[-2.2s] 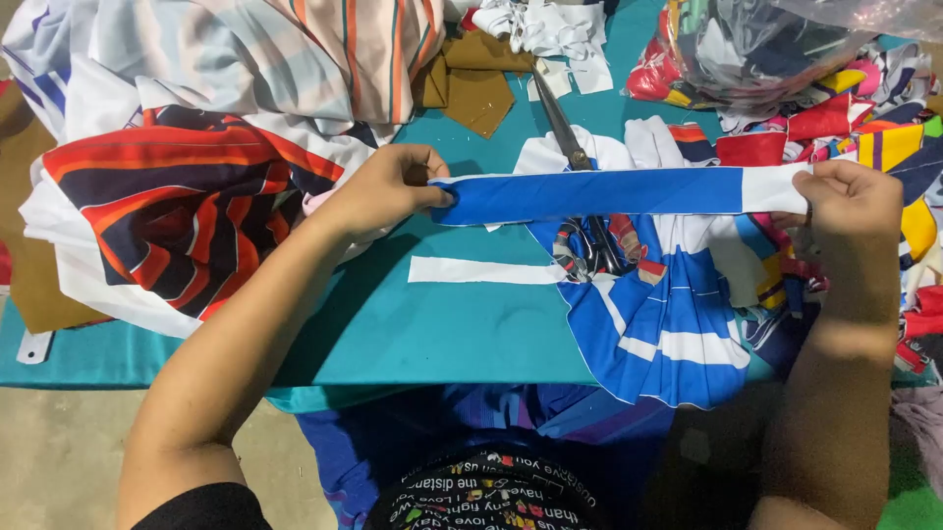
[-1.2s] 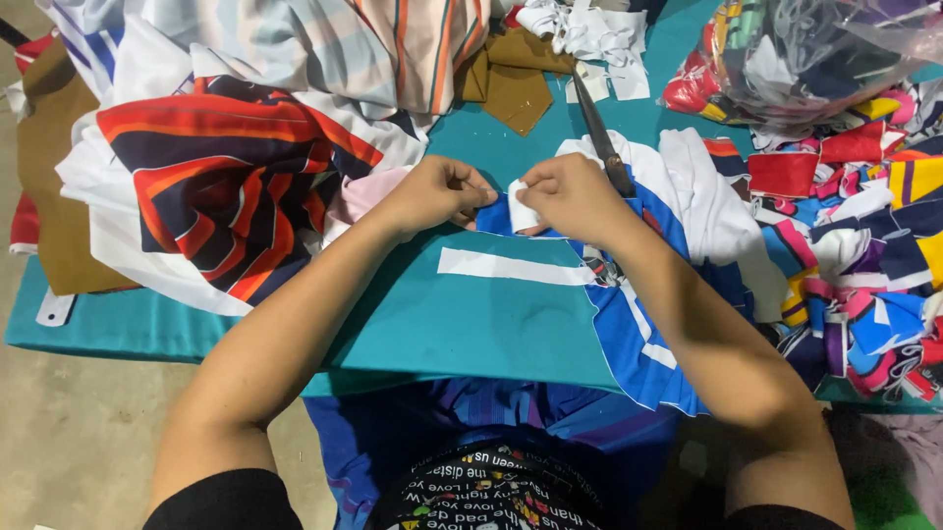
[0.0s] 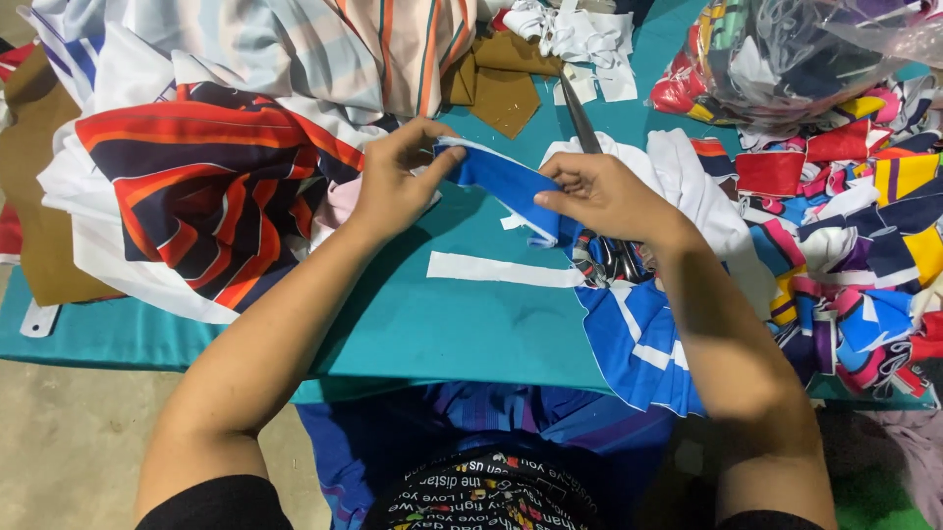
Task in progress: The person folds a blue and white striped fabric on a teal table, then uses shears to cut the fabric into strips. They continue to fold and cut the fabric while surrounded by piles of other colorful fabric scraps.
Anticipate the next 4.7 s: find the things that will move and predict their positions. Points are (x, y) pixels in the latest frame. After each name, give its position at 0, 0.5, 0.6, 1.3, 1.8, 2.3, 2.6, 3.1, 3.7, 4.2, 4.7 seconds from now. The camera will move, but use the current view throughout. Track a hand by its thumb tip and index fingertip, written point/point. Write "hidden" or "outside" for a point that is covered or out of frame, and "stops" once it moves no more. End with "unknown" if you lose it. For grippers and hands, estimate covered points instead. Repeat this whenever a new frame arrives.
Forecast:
blue fabric strip with white end: (504, 181) (496, 172) (496, 156) (499, 159) (530, 161) (499, 188) (490, 195) (492, 194) (499, 199) (487, 203) (519, 206)
left hand: (461, 150)/(462, 142) (440, 139)/(441, 131) (440, 142)/(440, 131) (442, 143)/(446, 132) (459, 167)/(461, 162) (481, 188)/(484, 183) (483, 189)/(486, 185) (480, 186)/(484, 182) (496, 192)/(499, 190) (493, 176)/(498, 186) (501, 201)/(514, 199)
right hand: (536, 195)/(528, 194) (544, 187)/(536, 184) (553, 166)/(553, 160) (562, 168)/(557, 160) (589, 142)/(590, 139) (523, 182)/(533, 172) (500, 202)/(496, 187) (510, 199)/(511, 182) (511, 185)/(519, 177) (506, 199)/(490, 195) (510, 203)/(501, 183)

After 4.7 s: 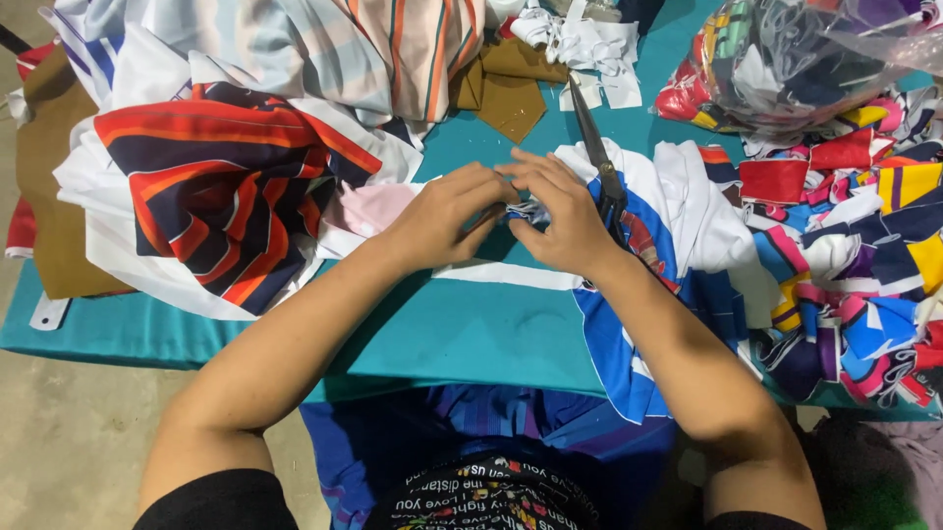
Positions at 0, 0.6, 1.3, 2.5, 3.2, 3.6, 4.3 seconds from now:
blue fabric strip with white end: (522, 212) (505, 203) (511, 200) (514, 215) (510, 244) (500, 221) (511, 219)
left hand: (504, 206)/(517, 205) (484, 191)/(486, 165) (494, 199)/(486, 182) (489, 235)/(507, 185) (511, 247)/(520, 208) (502, 204)/(496, 210) (501, 206)/(513, 203)
right hand: (512, 209)/(504, 190) (513, 217)/(506, 199) (524, 198)/(516, 190) (536, 189)/(536, 182) (521, 208)/(518, 197) (516, 197)/(511, 190) (521, 204)/(517, 186)

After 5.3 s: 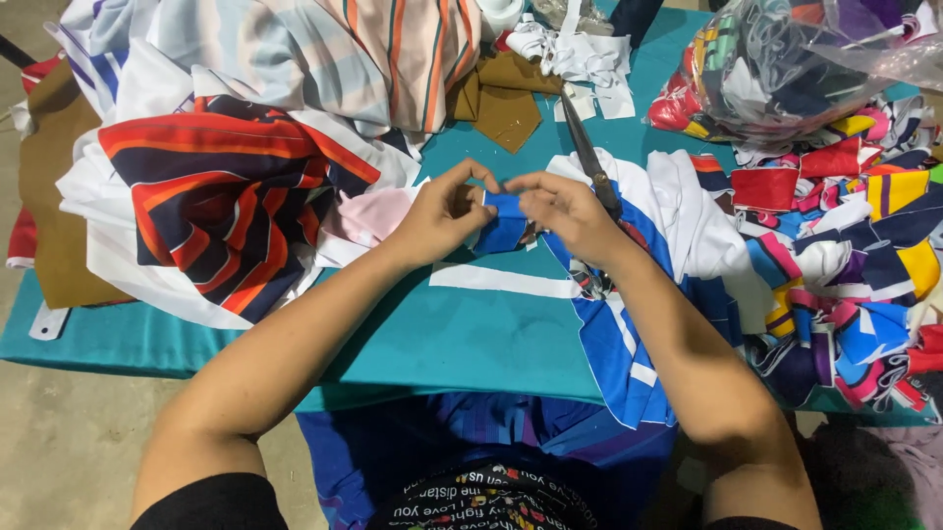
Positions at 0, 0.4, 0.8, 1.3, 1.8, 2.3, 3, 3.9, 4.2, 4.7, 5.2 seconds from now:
blue fabric strip with white end: (504, 222) (506, 225) (502, 224) (499, 221) (506, 214) (504, 215) (510, 207) (513, 211) (509, 209) (522, 189) (498, 197)
left hand: (491, 210)/(500, 190) (496, 217)/(508, 201) (494, 211)/(504, 194) (495, 215)/(493, 197) (503, 215)/(508, 195) (497, 202)/(501, 196) (507, 208)/(499, 224) (499, 198)/(491, 206) (512, 226)/(504, 226) (503, 202)/(489, 174) (504, 209)/(513, 193)
right hand: (522, 198)/(506, 186) (517, 207)/(513, 201) (511, 218)/(505, 198) (507, 221)/(503, 194) (514, 207)/(505, 195) (511, 214)/(504, 197) (509, 212)/(504, 211) (507, 215)/(509, 203) (510, 217)/(512, 200) (526, 201)/(538, 190) (511, 212)/(513, 203)

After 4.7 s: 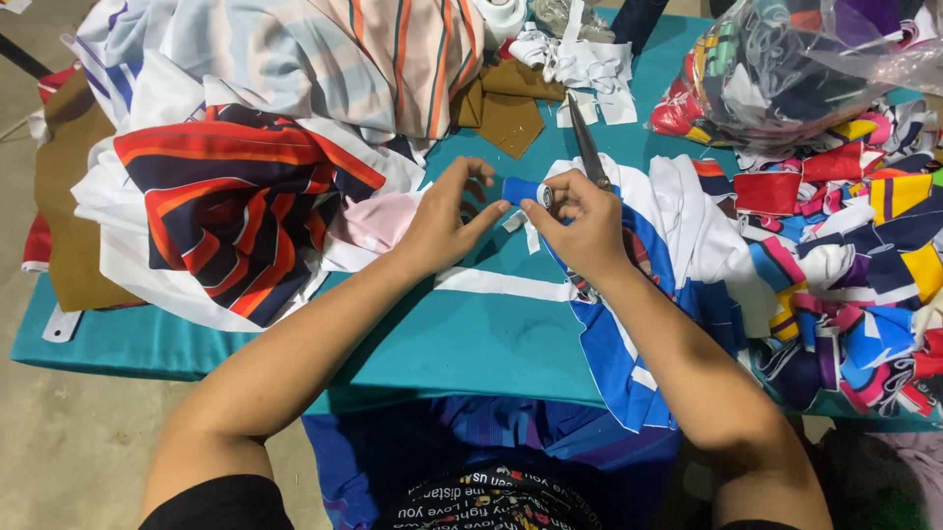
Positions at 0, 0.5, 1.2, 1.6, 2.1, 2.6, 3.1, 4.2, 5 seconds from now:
blue fabric strip with white end: (525, 191) (501, 199) (618, 163) outside hidden hidden hidden hidden hidden
blue and white striped fabric: (670, 271) (670, 271) (670, 271) (670, 271) (670, 271) (698, 285) (537, 102) (458, 121) (474, 135)
large black-handled shears: (603, 185) (603, 185) (603, 185) (603, 185) (603, 185) (603, 185) (603, 185) (561, 205) (656, 173)
left hand: (506, 205)/(492, 177) (507, 211)/(516, 195) (615, 164)/(622, 140) (648, 283)/(646, 275) (647, 293)/(652, 244) (620, 276)/(583, 248) (535, 147)/(539, 133) (538, 106)/(538, 100) (510, 139)/(507, 124)
right hand: (529, 203)/(540, 192) (514, 213)/(516, 205) (621, 185)/(651, 172) outside (719, 280)/(741, 220) (712, 215)/(710, 194) (526, 85)/(524, 12) (566, 192)/(570, 193) (650, 189)/(659, 154)

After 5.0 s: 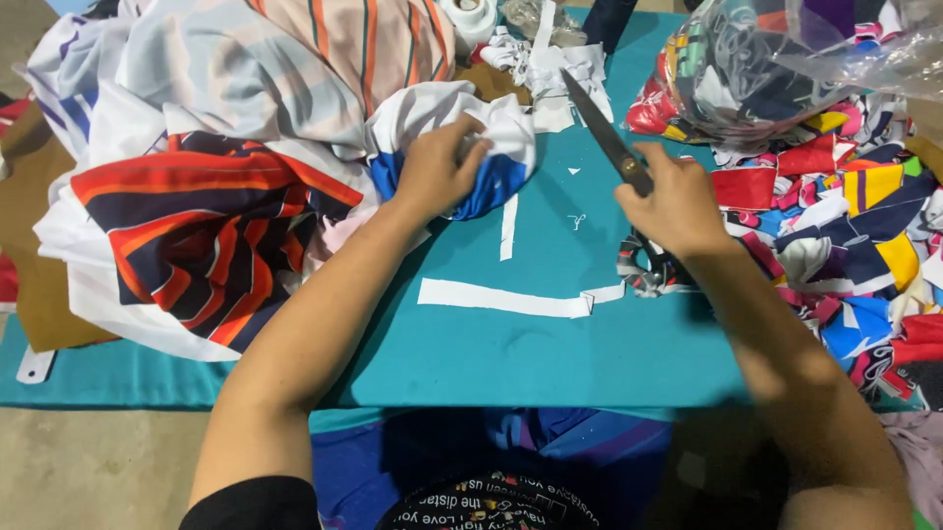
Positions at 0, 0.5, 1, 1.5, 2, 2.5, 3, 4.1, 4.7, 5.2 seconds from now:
blue and white striped fabric: (449, 144) (447, 148) (491, 170) (529, 169) (516, 178) (521, 174) (497, 187) (435, 166) (461, 181) (444, 161)
large black-handled shears: (634, 172) (619, 186) stops
left hand: (487, 146)/(483, 131) (521, 198)/(524, 191) (515, 160)/(515, 152) (475, 115)/(481, 104) (469, 188)/(475, 140) (524, 241)/(509, 219) (544, 253)/(529, 158) (390, 111)/(411, 150) (423, 140)/(410, 105) (454, 176)/(494, 153)
right hand: (629, 188)/(636, 153) (624, 206)/(628, 158) (562, 185)/(562, 179) (643, 160)/(689, 133) (608, 147)/(629, 129) (584, 162)/(594, 144) (556, 209)/(549, 194) (578, 204)/(576, 204) (588, 200)/(582, 197) (562, 200)/(557, 198)

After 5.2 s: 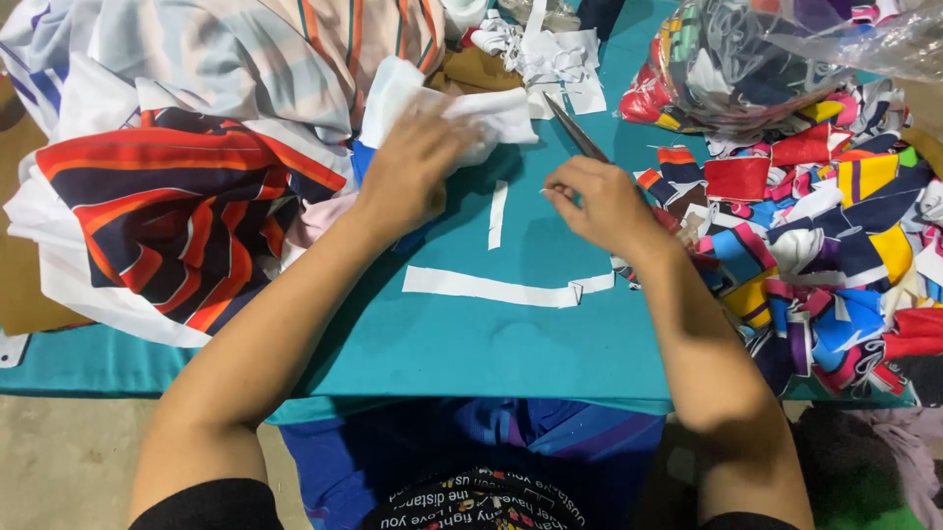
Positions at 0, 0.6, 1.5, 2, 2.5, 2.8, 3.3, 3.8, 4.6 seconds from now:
long white fabric strip: (495, 290) (495, 290) (486, 288) (503, 180) (469, 216) (497, 236) (488, 243) (497, 198) (501, 195)
short white fabric strip: (497, 215) (496, 192) hidden hidden hidden hidden hidden hidden hidden
left hand: (441, 162)/(481, 139) (486, 192)/(496, 182) (480, 207)/(486, 192) (494, 189)/(532, 224) (461, 138)/(499, 171) (494, 178)/(518, 188) (534, 288)/(543, 182) (508, 208)/(515, 174) (491, 183)/(504, 182)
right hand: (551, 190)/(546, 188) (520, 191)/(516, 188) (527, 301)/(536, 295) (540, 171)/(530, 154) (467, 237)/(470, 196) (482, 206)/(475, 212) (476, 239)/(469, 215) (510, 192)/(512, 180) (506, 188)/(507, 179)

